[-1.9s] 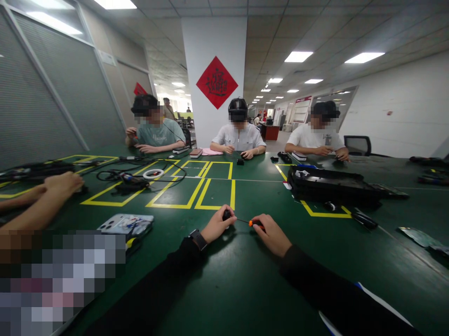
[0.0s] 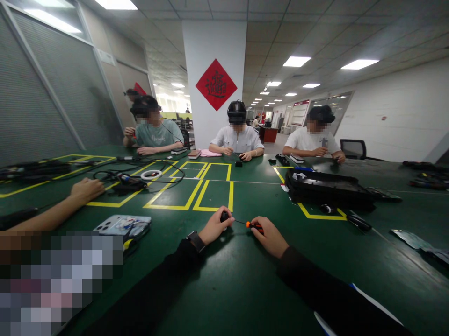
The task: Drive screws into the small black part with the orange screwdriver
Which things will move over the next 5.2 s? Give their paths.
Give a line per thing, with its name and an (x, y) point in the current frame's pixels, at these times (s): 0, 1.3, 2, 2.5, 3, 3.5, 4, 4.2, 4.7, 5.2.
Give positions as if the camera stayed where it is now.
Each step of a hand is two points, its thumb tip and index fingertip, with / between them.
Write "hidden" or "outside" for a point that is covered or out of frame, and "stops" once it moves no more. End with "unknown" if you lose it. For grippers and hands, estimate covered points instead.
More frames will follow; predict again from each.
right hand: (255, 229)/(252, 225) (254, 229)/(252, 226) (252, 229)/(251, 228) (253, 229)/(250, 229) (254, 227)/(251, 228) (255, 228)/(252, 224) (252, 229)/(249, 230) (252, 230)/(249, 229) (253, 231)/(251, 225) (201, 253)/(192, 238)

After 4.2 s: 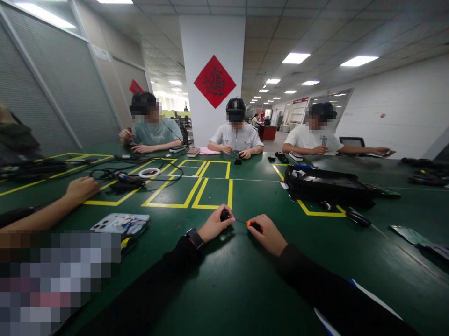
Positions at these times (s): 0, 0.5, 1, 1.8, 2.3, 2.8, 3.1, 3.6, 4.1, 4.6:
left hand: (235, 219)/(232, 216) (235, 219)/(233, 215) (234, 218)/(231, 215) (233, 217)/(231, 215) (232, 216)/(231, 214) (233, 216)/(230, 213) (232, 215)/(230, 212) (233, 216)/(230, 213) (231, 213)/(230, 213) (228, 211)/(227, 210)
right hand: (251, 227)/(249, 226) (252, 228)/(250, 222) (199, 251)/(191, 236) (118, 261)/(102, 241) (253, 223)/(249, 223) (254, 229)/(251, 223) (255, 228)/(251, 222) (256, 228)/(252, 222) (256, 229)/(252, 223) (255, 224)/(252, 223)

